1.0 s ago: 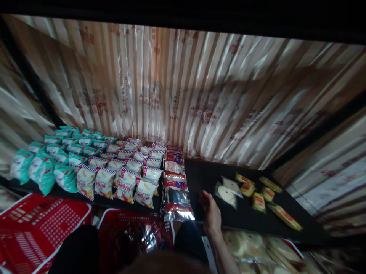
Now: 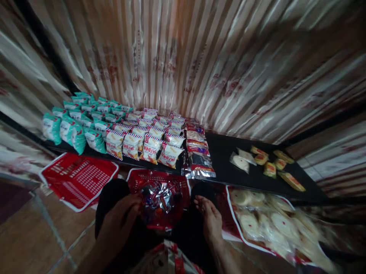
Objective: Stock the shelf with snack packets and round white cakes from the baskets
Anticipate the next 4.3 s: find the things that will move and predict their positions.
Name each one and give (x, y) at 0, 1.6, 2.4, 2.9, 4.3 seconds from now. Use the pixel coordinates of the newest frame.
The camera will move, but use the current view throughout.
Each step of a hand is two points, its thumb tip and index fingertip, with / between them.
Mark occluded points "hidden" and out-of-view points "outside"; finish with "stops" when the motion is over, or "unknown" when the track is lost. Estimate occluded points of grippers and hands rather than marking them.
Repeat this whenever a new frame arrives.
red and silver foil snack packet: hidden (159, 202) (169, 195) (211, 205) (200, 128)
left hand: (132, 218)/(133, 209) (148, 193)/(150, 194) (157, 204)/(165, 204) (201, 202)/(196, 209) (204, 139)/(202, 130)
right hand: (203, 199)/(199, 198) (157, 229)/(157, 230) (187, 197)/(184, 201) (228, 198)/(219, 194) (203, 125)/(201, 122)

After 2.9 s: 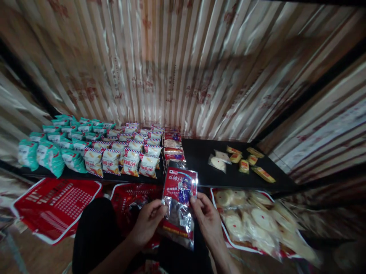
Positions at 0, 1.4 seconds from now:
red and silver foil snack packet: (179, 207) (175, 136)
left hand: (168, 206)/(167, 215) (177, 145)/(176, 138)
right hand: (191, 198)/(188, 196) (178, 133)/(177, 131)

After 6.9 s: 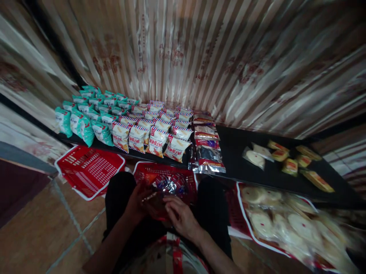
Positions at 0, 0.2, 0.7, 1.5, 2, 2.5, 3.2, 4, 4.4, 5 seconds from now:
red and silver foil snack packet: (153, 203) (158, 214) (166, 208) (203, 195) (229, 186) (223, 131) (209, 126) (210, 124) (207, 125) (206, 124)
left hand: (145, 186)/(152, 189) (155, 204)/(159, 201) (160, 206)/(162, 195) unknown
right hand: (169, 209)/(165, 212) (173, 222)/(167, 223) (183, 213)/(183, 196) unknown

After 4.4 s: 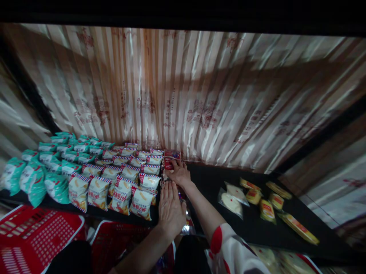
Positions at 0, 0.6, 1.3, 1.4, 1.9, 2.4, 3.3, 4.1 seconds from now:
red and silver foil snack packet: (182, 212) (182, 212) (180, 211) (180, 212) (179, 213) (172, 214) (170, 212) (166, 210)
right hand: (166, 170)/(171, 162) (167, 166)/(166, 160) (162, 168)/(163, 162) (162, 168)/(162, 162) (161, 165)/(163, 158) (171, 170)/(172, 165) (184, 191)/(180, 183) (178, 193)/(175, 185)

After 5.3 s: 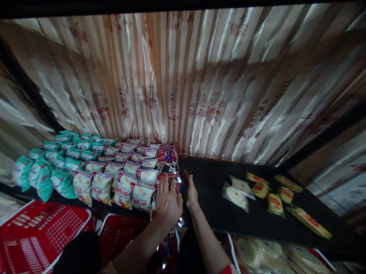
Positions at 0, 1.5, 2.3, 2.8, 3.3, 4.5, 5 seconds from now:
red and silver foil snack packet: hidden (134, 271) (141, 267) (145, 257) (140, 261) outside (178, 203)
red and silver foil snack packet: (168, 200) (160, 207) stops
right hand: (191, 175)/(183, 170) (140, 269)/(141, 264) unknown

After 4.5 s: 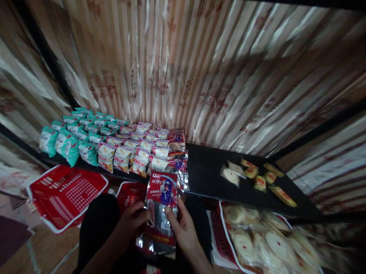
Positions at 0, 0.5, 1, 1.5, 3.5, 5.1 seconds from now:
red and silver foil snack packet: (177, 143) (177, 143) (177, 143) (179, 134) hidden hidden
red and silver foil snack packet: (160, 212) (192, 171) (181, 160) (177, 162) stops
left hand: (152, 212)/(153, 211) (181, 203)/(183, 188) (170, 156)/(174, 151) (184, 142)/(180, 139) unknown
right hand: (166, 208)/(166, 197) (198, 169)/(199, 163) (185, 159)/(189, 150) (184, 161)/(184, 151) (184, 161)/(186, 153) (175, 157)/(178, 148)

